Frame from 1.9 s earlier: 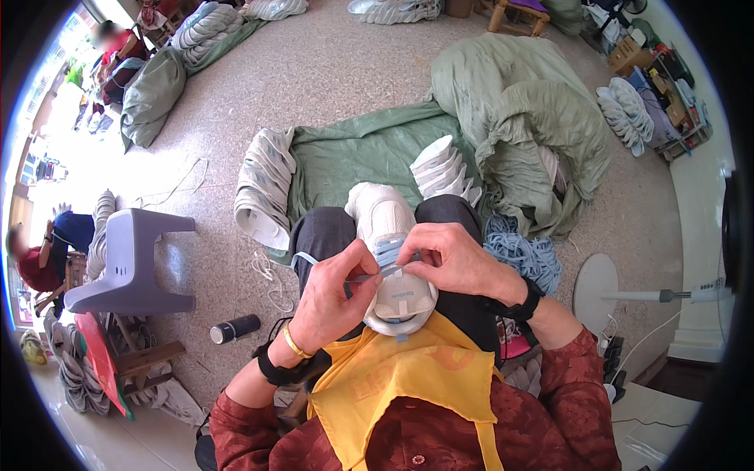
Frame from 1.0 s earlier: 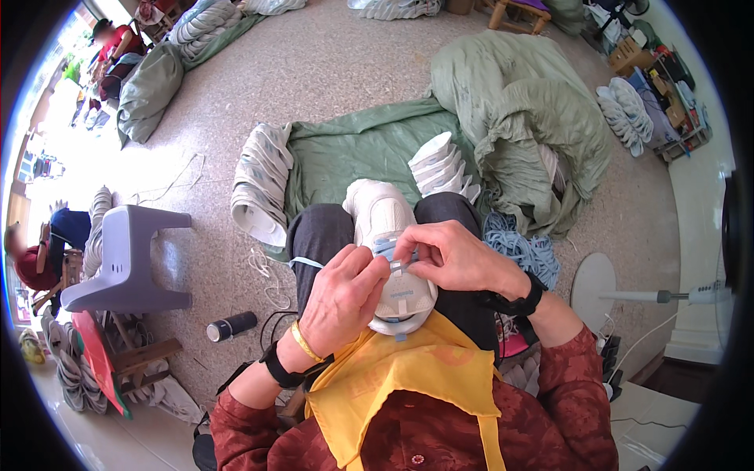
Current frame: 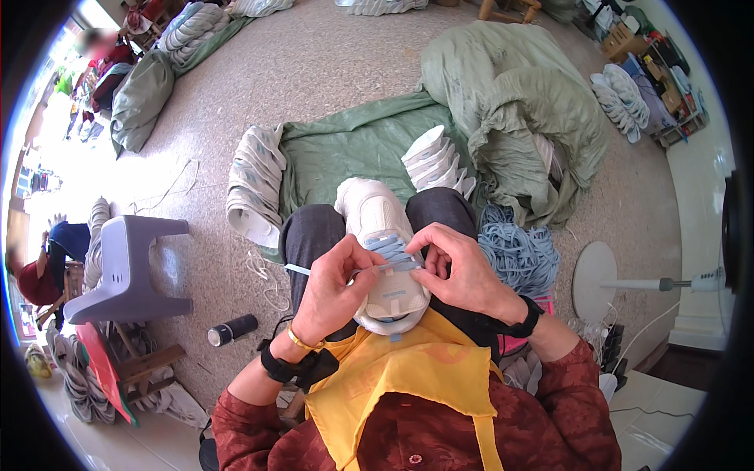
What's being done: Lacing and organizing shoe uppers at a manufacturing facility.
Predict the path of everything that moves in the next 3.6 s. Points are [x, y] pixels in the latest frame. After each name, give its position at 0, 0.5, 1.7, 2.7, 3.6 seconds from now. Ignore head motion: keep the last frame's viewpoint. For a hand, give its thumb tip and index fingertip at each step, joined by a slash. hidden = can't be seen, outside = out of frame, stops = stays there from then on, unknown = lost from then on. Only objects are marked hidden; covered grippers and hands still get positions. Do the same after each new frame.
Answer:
light blue shoelace: [389, 251] [387, 248] [383, 250] [373, 252] [382, 255]
left hand: [376, 270]/[370, 269] [373, 265]/[363, 265] [375, 261]/[366, 256] [366, 274]/[349, 274] [340, 267]/[327, 266]
right hand: [416, 273]/[414, 251] [409, 269]/[403, 256] [408, 256]/[401, 251] [387, 269]/[378, 261] [410, 271]/[413, 262]

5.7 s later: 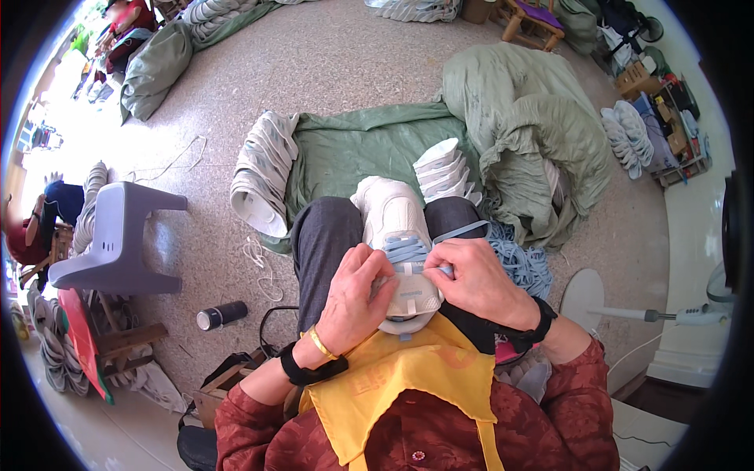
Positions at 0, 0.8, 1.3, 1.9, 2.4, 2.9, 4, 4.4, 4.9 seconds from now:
left hand: [391, 281]/[386, 275] [393, 283]/[388, 274] [393, 281]/[390, 271] [369, 266]/[367, 262] [383, 273]/[375, 262] [376, 272]/[372, 266] [189, 279]/[187, 275] [335, 283]/[330, 271] [369, 274]/[355, 271]
right hand: [429, 269]/[433, 265] [425, 268]/[430, 268] [422, 270]/[424, 263] [431, 262]/[433, 258] [426, 258]/[427, 253] [425, 256]/[426, 251] [409, 261]/[414, 254] [420, 270]/[421, 260] [421, 262]/[427, 257]

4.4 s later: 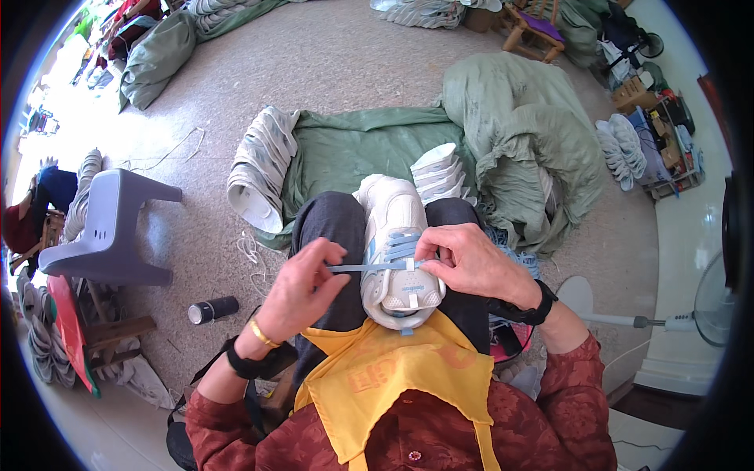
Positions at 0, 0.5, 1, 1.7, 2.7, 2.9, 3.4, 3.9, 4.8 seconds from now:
left hand: [337, 277]/[333, 264] [371, 269]/[357, 266] [359, 276]/[348, 274] [349, 278]/[335, 277] [345, 274]/[342, 270] [339, 273]/[335, 270] [264, 262]/[261, 262] [181, 249]/[177, 246] [173, 229]/[169, 225]
right hand: [423, 266]/[424, 257] [423, 258]/[429, 254] [420, 259]/[420, 251] [438, 257]/[439, 252] [456, 277]/[457, 271] [465, 271]/[467, 266] [519, 262]/[518, 259] [554, 258]/[551, 255] [545, 259]/[545, 262]

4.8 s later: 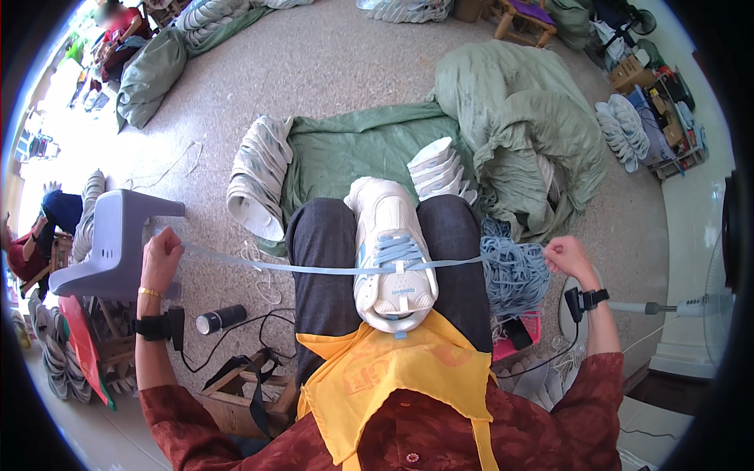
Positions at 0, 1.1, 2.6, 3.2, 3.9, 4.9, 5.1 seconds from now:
left hand: [174, 245]/[170, 242] [350, 290]/[341, 289] [347, 272]/[340, 275] [346, 270]/[338, 274] [338, 274]/[331, 275] [382, 302]/[387, 290] [381, 300]/[384, 287]
right hand: [548, 249]/[548, 252] [429, 252]/[429, 250] [432, 258]/[439, 252] [428, 259]/[438, 253] [432, 263]/[443, 257] [422, 246]/[430, 242] [425, 259]/[433, 254]

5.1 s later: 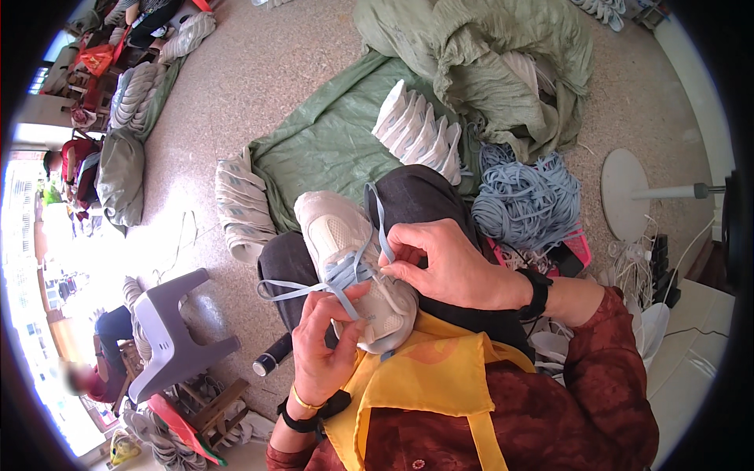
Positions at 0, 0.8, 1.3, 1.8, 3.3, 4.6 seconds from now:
light blue shoelace: [345, 274] [352, 271] [361, 267] [355, 269] [348, 274] [358, 265]
left hand: [359, 326]/[351, 317] [327, 311]/[320, 312] [340, 298]/[329, 299] [340, 297]/[325, 300] [344, 310]/[335, 300] [361, 291]/[353, 288]
right hand: [386, 268]/[395, 259] [393, 266]/[400, 258] [405, 258]/[411, 252] [401, 260]/[414, 251] [387, 300]/[383, 300] [396, 268]/[384, 263]

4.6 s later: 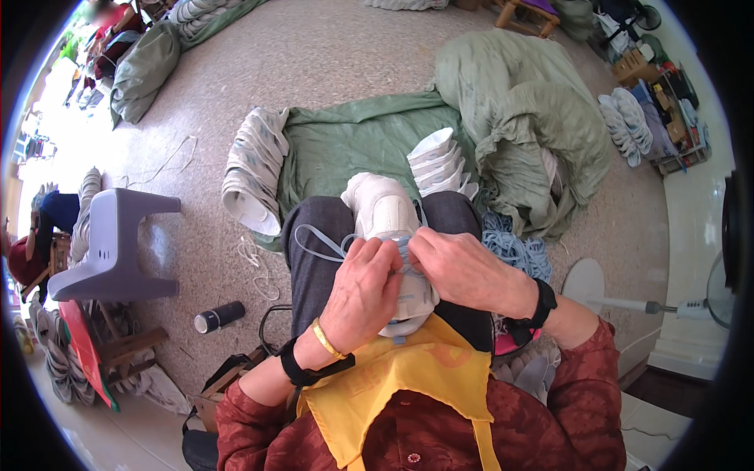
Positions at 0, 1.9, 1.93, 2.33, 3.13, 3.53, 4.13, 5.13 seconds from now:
right hand: [428, 265]/[423, 257] [417, 272]/[421, 266] [418, 273]/[422, 266] [422, 272]/[425, 264] [415, 272]/[417, 263] [418, 274]/[419, 265] [416, 275]/[419, 269] [422, 266]/[428, 260]

